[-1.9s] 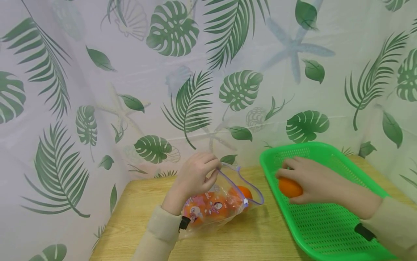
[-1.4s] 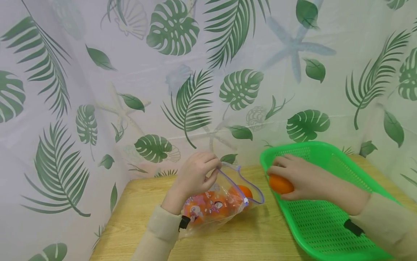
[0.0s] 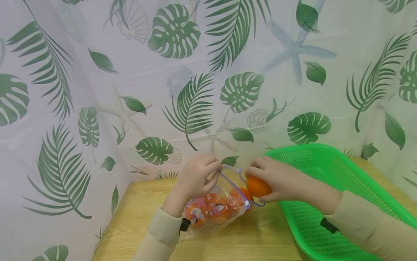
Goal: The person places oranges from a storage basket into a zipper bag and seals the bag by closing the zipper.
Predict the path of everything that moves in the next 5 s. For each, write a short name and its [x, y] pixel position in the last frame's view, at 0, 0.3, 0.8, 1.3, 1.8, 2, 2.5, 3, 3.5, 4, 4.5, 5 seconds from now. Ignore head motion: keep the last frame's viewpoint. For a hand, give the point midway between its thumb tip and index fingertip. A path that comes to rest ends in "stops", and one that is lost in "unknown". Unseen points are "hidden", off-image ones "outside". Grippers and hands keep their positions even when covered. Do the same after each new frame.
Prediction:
orange: [259, 186] [255, 188] [250, 191] [246, 192] [242, 188] [240, 187] [238, 186] [233, 185] [212, 185] stops
left hand: [225, 168] [225, 168] [226, 168] [226, 168] [226, 169] [225, 169] [224, 169] [224, 169] [222, 167] [221, 164] [219, 158] [217, 153]
right hand: [255, 184] [253, 185] [249, 189] [245, 189] [242, 188] [241, 187] [239, 186] [240, 181] [242, 180] [244, 181] [242, 180] [247, 177]

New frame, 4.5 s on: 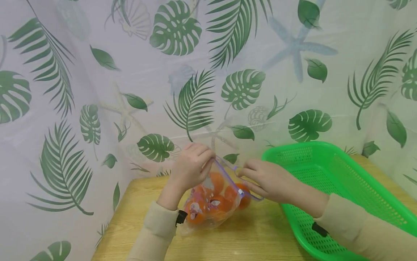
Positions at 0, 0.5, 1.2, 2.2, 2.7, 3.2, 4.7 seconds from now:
orange: [215, 182] [216, 182] [230, 171] [219, 176] [221, 178] [223, 181] [224, 174]
clear printed zipper bag with oranges: [216, 198] [221, 198] [223, 194] [228, 191] [229, 191] [231, 191] [231, 184]
left hand: [221, 155] [219, 150] [214, 156] [198, 165] [196, 172] [197, 174] [192, 160]
right hand: [243, 177] [248, 174] [255, 161] [264, 153] [266, 151] [267, 150] [269, 150]

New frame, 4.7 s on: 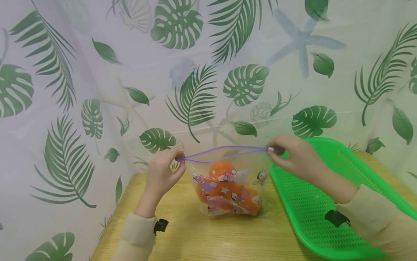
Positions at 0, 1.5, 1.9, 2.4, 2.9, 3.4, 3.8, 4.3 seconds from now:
left hand: [192, 157] [234, 145] [251, 142] [261, 142] stops

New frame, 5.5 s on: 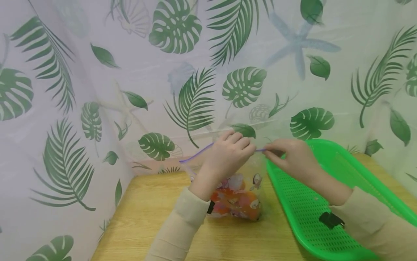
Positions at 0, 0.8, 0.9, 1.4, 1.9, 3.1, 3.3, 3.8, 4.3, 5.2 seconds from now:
left hand: [252, 146] [247, 149] [248, 149] [250, 150] [245, 151] [229, 155] [226, 156] [216, 157] [208, 157] [192, 159]
right hand: [264, 150] [263, 152] [262, 151] [262, 153] [262, 152] [265, 152] [266, 152] [268, 152] [269, 152] [274, 153]

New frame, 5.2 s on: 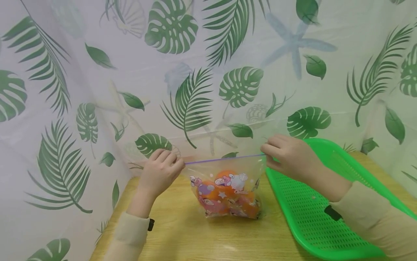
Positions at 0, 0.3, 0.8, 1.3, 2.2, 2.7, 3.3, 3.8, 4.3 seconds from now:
orange: [226, 181] [225, 181] [224, 181] [226, 182] [228, 182] [228, 183] [234, 191] [237, 196] [238, 200]
clear printed zipper bag with oranges: [226, 188] [225, 187] [224, 187] [225, 189] [225, 190] [225, 189] [227, 193] [230, 207] [231, 208]
left hand: [189, 160] [187, 162] [188, 161] [189, 164] [192, 169] [208, 186] [210, 191] [210, 195] [213, 195]
right hand: [271, 153] [270, 153] [270, 153] [268, 155] [257, 165] [257, 162] [255, 164] [254, 170] [261, 169]

